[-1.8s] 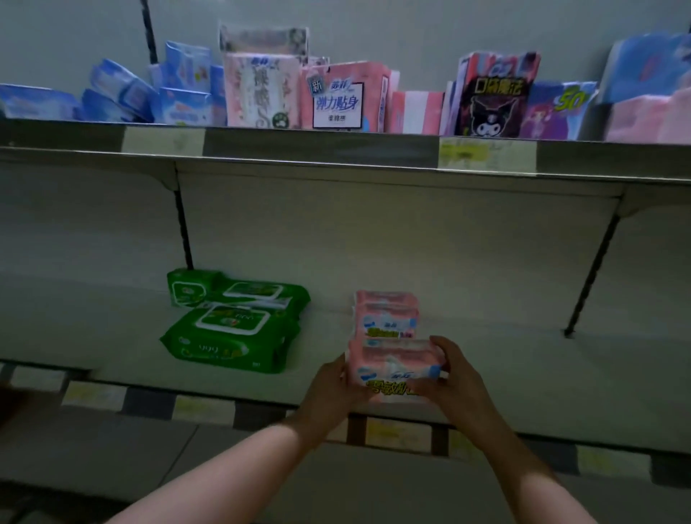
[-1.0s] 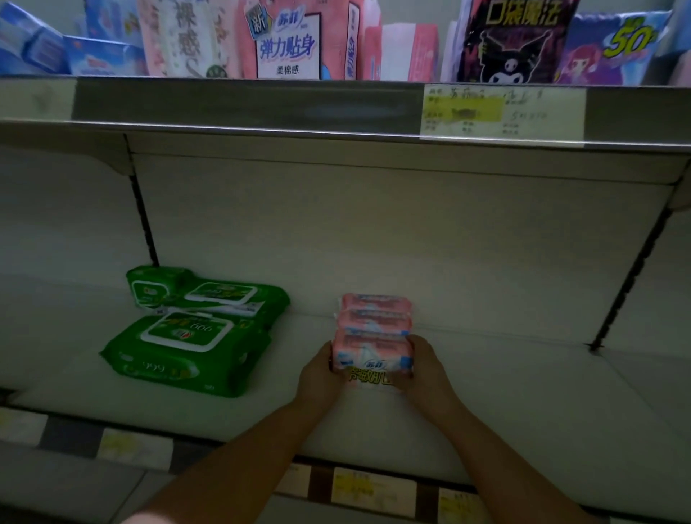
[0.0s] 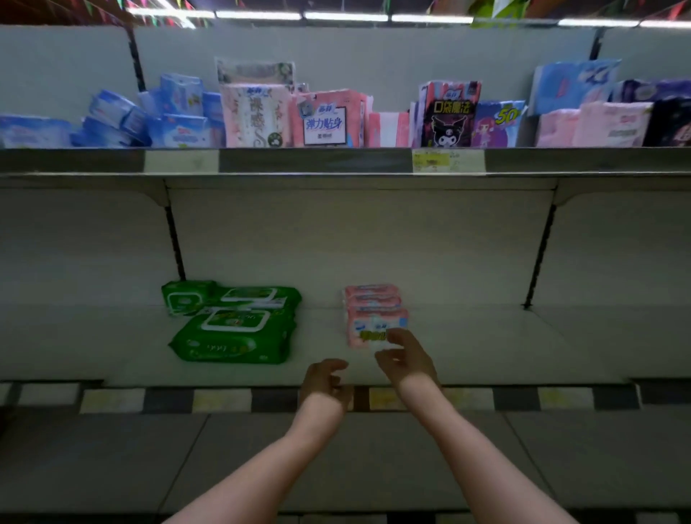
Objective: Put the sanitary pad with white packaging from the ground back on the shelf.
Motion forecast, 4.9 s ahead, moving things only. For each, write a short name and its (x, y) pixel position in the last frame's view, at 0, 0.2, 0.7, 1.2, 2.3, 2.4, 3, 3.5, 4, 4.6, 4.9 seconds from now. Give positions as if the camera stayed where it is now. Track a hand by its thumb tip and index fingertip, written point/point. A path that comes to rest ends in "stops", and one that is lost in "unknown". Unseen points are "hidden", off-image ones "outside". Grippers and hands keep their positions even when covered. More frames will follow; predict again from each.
left hand: (344, 388)/(346, 367) (339, 446)/(342, 422) (465, 501)/(470, 477) outside outside outside outside outside outside outside outside
right hand: (377, 359)/(381, 335) (378, 410)/(382, 383) (517, 469)/(513, 433) outside outside outside outside outside outside outside outside

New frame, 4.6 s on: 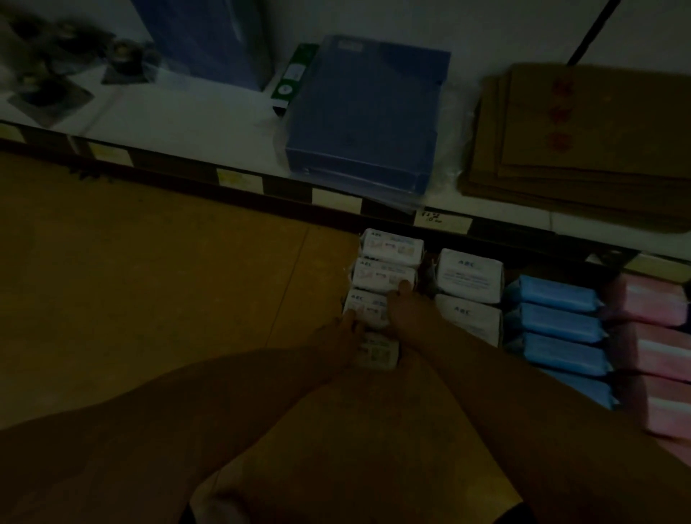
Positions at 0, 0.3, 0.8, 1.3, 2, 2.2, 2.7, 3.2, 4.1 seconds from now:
white ABC sanitary pad pack: (373, 309) (372, 309) (388, 291) (449, 170) outside hidden hidden hidden hidden
white ABC sanitary pad pack: (373, 351) (373, 352) (383, 343) (414, 244) hidden hidden hidden hidden hidden
left hand: (352, 343)/(359, 315) (348, 355)/(361, 316) (354, 349)/(373, 301) (370, 256)/(396, 193) (335, 20)/(379, 17) unknown
right hand: (384, 320)/(390, 290) (382, 318)/(390, 293) (401, 296)/(413, 276) (474, 164)/(484, 143) outside unknown

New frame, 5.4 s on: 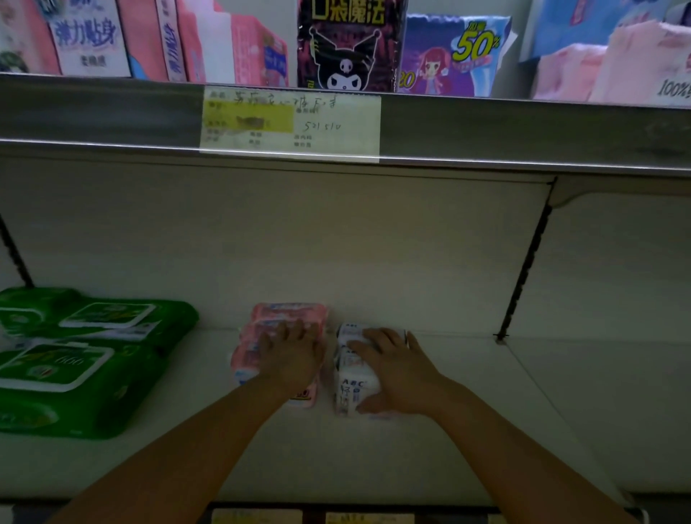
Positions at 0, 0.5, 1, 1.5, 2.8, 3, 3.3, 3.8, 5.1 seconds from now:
white ABC sanitary pad pack: (370, 334) (363, 311) (360, 310) (359, 310) (367, 322) (367, 322) (367, 322) (367, 322) hidden
white ABC sanitary pad pack: (369, 380) (366, 348) stops
left hand: (319, 339)/(315, 320) (321, 341)/(315, 320) (322, 344)/(316, 323) (321, 344)/(315, 322) (395, 523)/(393, 474) outside outside outside outside
right hand: (358, 402)/(347, 331) (351, 370)/(344, 310) (351, 369)/(346, 309) (353, 363)/(343, 309) (454, 454)/(443, 427) outside outside outside outside

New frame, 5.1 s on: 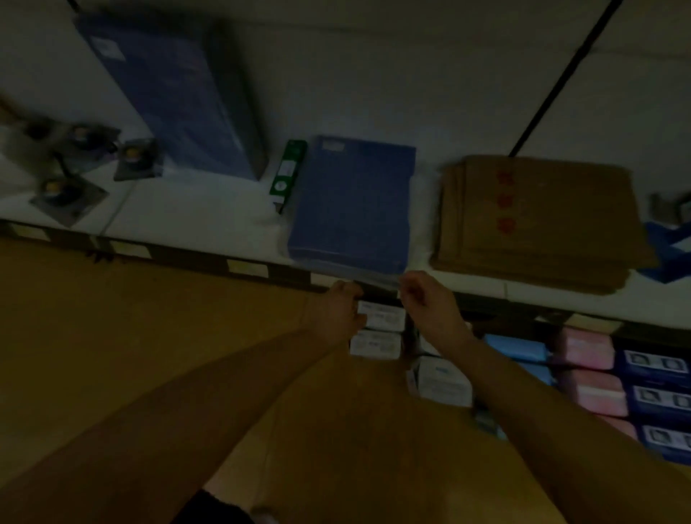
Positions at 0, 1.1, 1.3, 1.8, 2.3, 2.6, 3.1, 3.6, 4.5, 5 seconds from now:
white ABC sanitary pad pack: (381, 317) (380, 332) (378, 332) (381, 348) (403, 273) (419, 220) hidden hidden hidden hidden
white ABC sanitary pad pack: (376, 345) (378, 362) (374, 367) (366, 368) (375, 319) (392, 268) outside hidden hidden hidden
left hand: (365, 310)/(361, 288) (363, 355)/(366, 326) (355, 360)/(362, 327) (350, 363)/(355, 329) (365, 296)/(367, 259) (390, 249)/(382, 221) (399, 168)/(394, 149) unknown
right hand: (403, 295)/(398, 281) (386, 333)/(384, 304) (387, 333)/(386, 302) (387, 321)/(387, 300) (438, 228)/(442, 210) (452, 199)/(463, 178) (515, 119)/(528, 81) unknown

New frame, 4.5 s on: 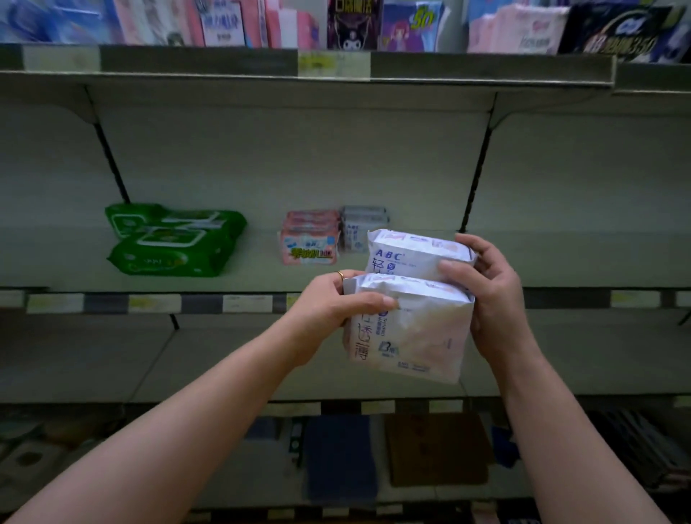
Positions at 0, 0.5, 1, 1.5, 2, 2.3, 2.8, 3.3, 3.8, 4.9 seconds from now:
white ABC sanitary pad pack: (420, 257) (390, 228) (371, 232) stops
white ABC sanitary pad pack: (410, 327) (389, 266) (375, 250) stops
left hand: (394, 311)/(388, 285) (384, 261)/(374, 237) (365, 251)/(358, 234) (364, 251)/(360, 230) (366, 246)/(358, 228) (365, 245)/(356, 227) (365, 246)/(356, 227) (368, 231)/(359, 208) (504, 270)/(497, 244) (546, 360)/(534, 328)
right hand: (441, 268)/(448, 240) (405, 232)/(409, 213) (395, 240)/(384, 226) (385, 237)/(384, 221) (376, 262)/(377, 238) (376, 257)/(377, 230) (375, 257)/(377, 232) (385, 237)/(389, 217) (524, 257)/(519, 246) (569, 342)/(562, 332)

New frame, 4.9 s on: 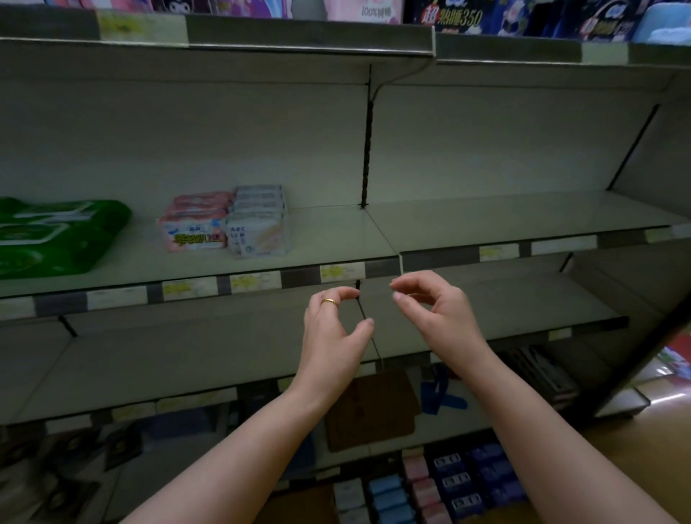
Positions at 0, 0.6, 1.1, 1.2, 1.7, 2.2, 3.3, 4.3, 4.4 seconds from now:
white KMS pad pack with pink circle: (353, 516) (353, 516) (353, 516) (353, 516) (353, 516) outside (358, 495) (363, 430) (368, 415)
left hand: (372, 313)/(363, 286) (401, 358)/(397, 342) (380, 439)/(375, 427) (369, 459)/(366, 448) (345, 514)/(341, 502) outside/(340, 518) (356, 508)/(348, 489) (358, 464)/(347, 435) (362, 452)/(349, 421)
right hand: (393, 295)/(385, 286) (414, 347)/(408, 341) (400, 423)/(394, 420) (390, 440)/(385, 438) (360, 488)/(357, 487) outside/(353, 510) (362, 484)/(355, 474) (375, 420)/(370, 397) (382, 408)/(376, 383)

